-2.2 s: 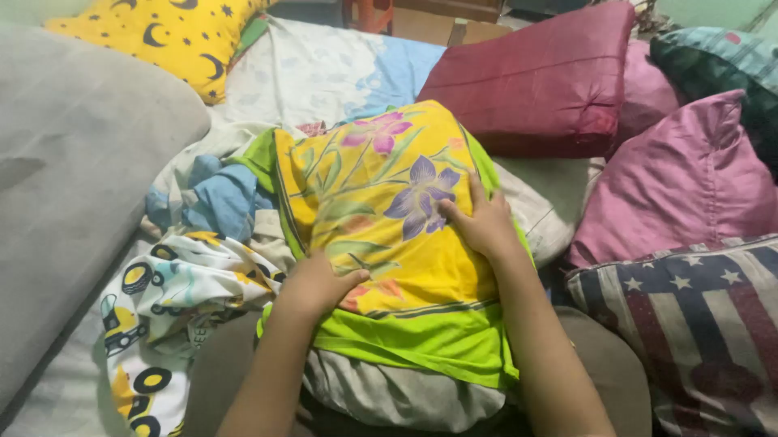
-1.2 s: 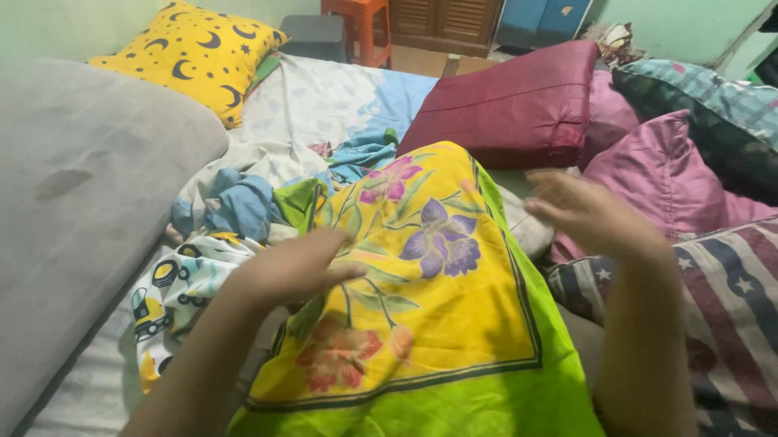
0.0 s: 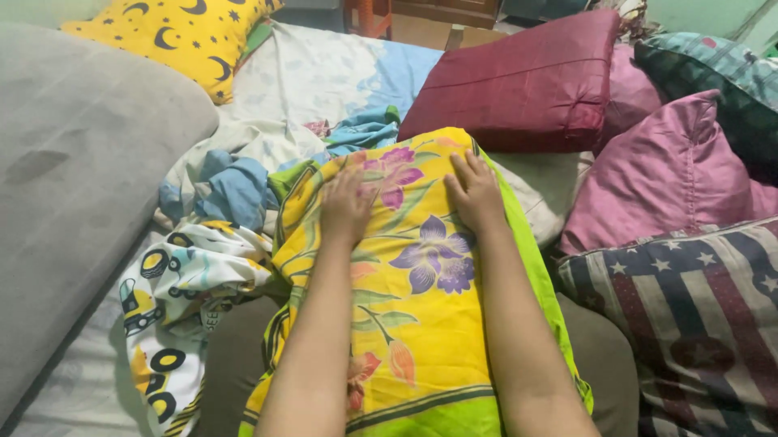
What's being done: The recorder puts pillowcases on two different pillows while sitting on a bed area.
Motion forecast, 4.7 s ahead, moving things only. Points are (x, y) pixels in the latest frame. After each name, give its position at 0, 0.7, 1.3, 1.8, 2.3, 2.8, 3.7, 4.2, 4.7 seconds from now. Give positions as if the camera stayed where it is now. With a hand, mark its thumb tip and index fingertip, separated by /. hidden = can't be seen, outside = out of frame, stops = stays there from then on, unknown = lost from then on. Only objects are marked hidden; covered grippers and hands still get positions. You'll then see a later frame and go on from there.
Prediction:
left hand: (369, 187)/(359, 167) (385, 184)/(370, 154) (398, 198)/(386, 168) (372, 190)/(351, 172) (411, 188)/(397, 147) (393, 196)/(380, 172) (412, 190)/(404, 156) (407, 197)/(400, 172) (383, 195)/(369, 169)
right hand: (447, 177)/(454, 154) (468, 171)/(478, 147) (425, 189)/(430, 164) (459, 175)/(471, 153) (437, 177)/(446, 147) (424, 193)/(424, 170) (438, 177)/(449, 148) (418, 195)/(419, 173) (449, 179)/(458, 154)

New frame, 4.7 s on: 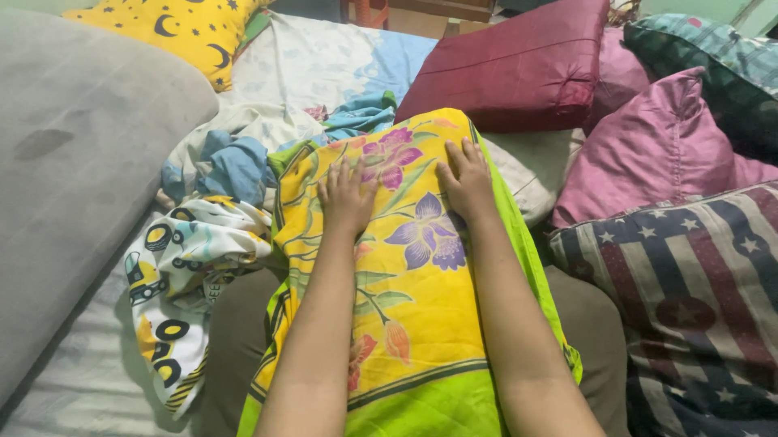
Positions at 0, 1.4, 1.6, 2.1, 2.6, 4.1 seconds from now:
yellow floral pillow with green border: (405, 267) (405, 272) (408, 273) (405, 274) (398, 278) (391, 259)
left hand: (375, 182)/(361, 157) (370, 186)/(352, 165) (379, 186)/(358, 164) (390, 187)/(380, 165) (357, 179)/(341, 162) (338, 176)/(324, 164)
right hand: (440, 166)/(449, 141) (454, 173)/(473, 151) (441, 177)/(455, 150) (423, 188)/(422, 164) (457, 171)/(474, 153) (421, 158)/(422, 142)

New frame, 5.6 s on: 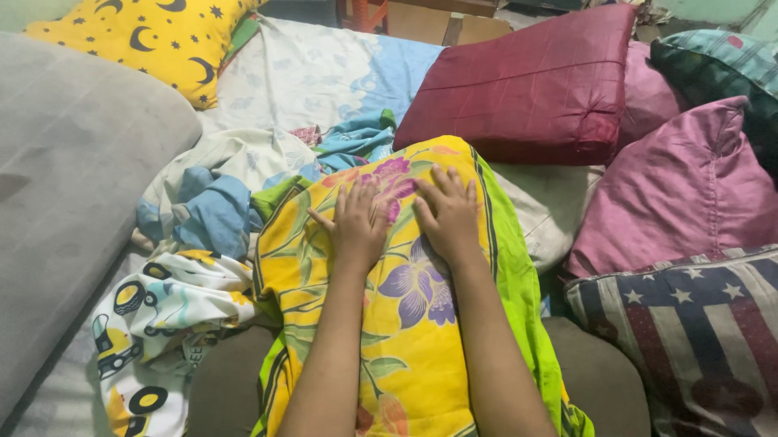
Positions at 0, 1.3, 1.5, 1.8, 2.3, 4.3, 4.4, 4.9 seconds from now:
right hand: (416, 202)/(416, 182) (460, 190)/(474, 171) (460, 190)/(474, 171) (448, 192)/(455, 171) (423, 203)/(418, 186) stops

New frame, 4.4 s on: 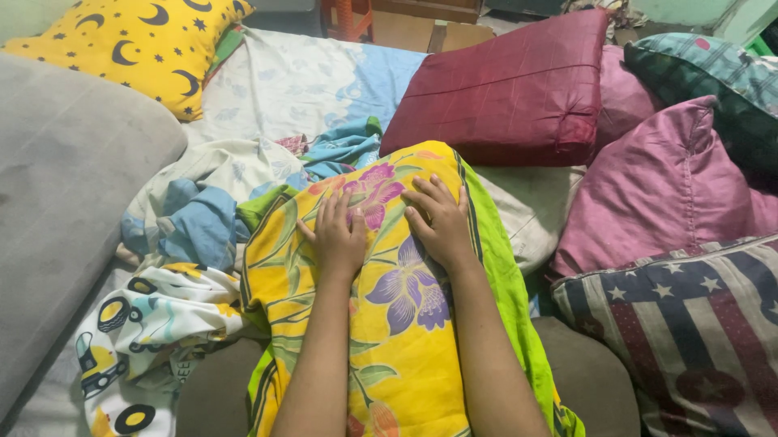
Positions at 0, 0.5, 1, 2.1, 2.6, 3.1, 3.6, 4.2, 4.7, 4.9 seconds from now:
yellow floral pillow with green border: (389, 307) (390, 307) (389, 308) (391, 308) (392, 308) (392, 303) (390, 303) (391, 341) (418, 288) (436, 159)
left hand: (358, 211)/(347, 192) (357, 211)/(346, 192) (357, 211)/(346, 191) (358, 212)/(347, 192) (357, 212)/(348, 192) (359, 212)/(346, 193) (367, 210)/(345, 192) (377, 209)/(332, 178) (323, 138)/(304, 100) (215, 70)/(175, 8)
right hand: (408, 211)/(405, 194) (408, 210)/(404, 194) (408, 210)/(407, 190) (419, 201)/(438, 176) (418, 200)/(438, 175) (428, 199)/(451, 174) (435, 218)/(458, 209) (396, 315)/(401, 243) (534, 230)/(521, 211) (598, 110)/(615, 90)

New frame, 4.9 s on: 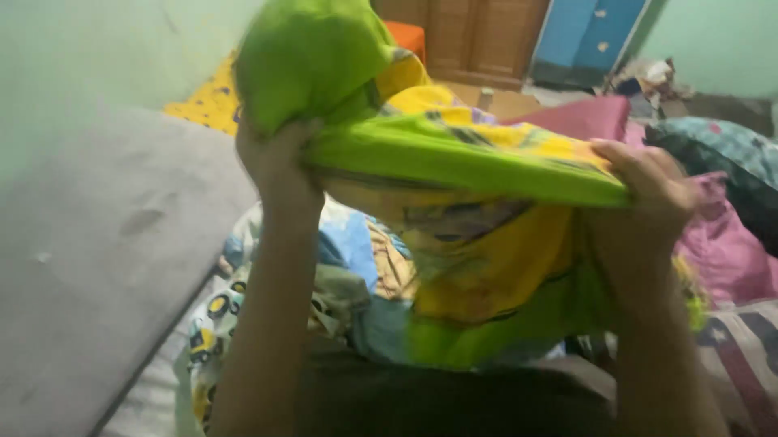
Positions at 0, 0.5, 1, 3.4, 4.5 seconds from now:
yellow floral pillow with green border: (456, 200) (412, 306) (417, 326) (377, 213) (399, 215)
left hand: (309, 135)/(290, 98) (32, 345)/(15, 311) (407, 193)/(393, 157) (213, 213)/(226, 203) (448, 324)/(435, 255)
right hand: (584, 170)/(597, 156) (528, 361)/(515, 299) (441, 257)/(453, 227) (512, 77)/(536, 74) (521, 239)/(556, 206)

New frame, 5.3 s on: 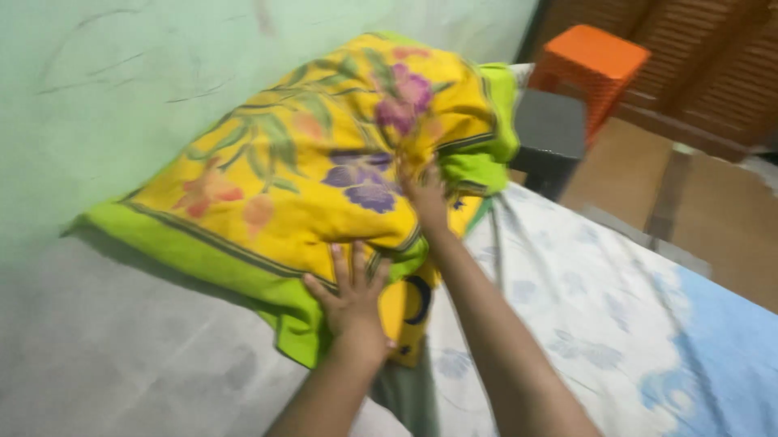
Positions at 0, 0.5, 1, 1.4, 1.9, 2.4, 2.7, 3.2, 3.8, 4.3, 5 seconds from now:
yellow floral pillow with green border: (334, 176) (168, 168) outside stops
stars and stripes pillow: hidden hidden outside outside outside (552, 351) (573, 351) (594, 413) hidden outside (419, 398)
left hand: (389, 341)/(388, 254) (243, 235)/(221, 210) (328, 291)/(314, 256) (360, 299)/(350, 250) (387, 328)/(378, 282) (398, 315)/(384, 306) (403, 309)/(397, 311) (444, 357)/(446, 373) (160, 412)/(187, 416) outside/(190, 432) (349, 225)/(330, 196)
right hand: (400, 190)/(400, 161) (361, 283)/(358, 266) (354, 262)/(346, 256) (365, 257)/(359, 251) (463, 235)/(464, 217) (562, 308)/(588, 305) (578, 303)/(580, 308) (613, 320)/(606, 318) (493, 286)/(479, 289) (373, 309)/(381, 288) (410, 297)/(416, 277)

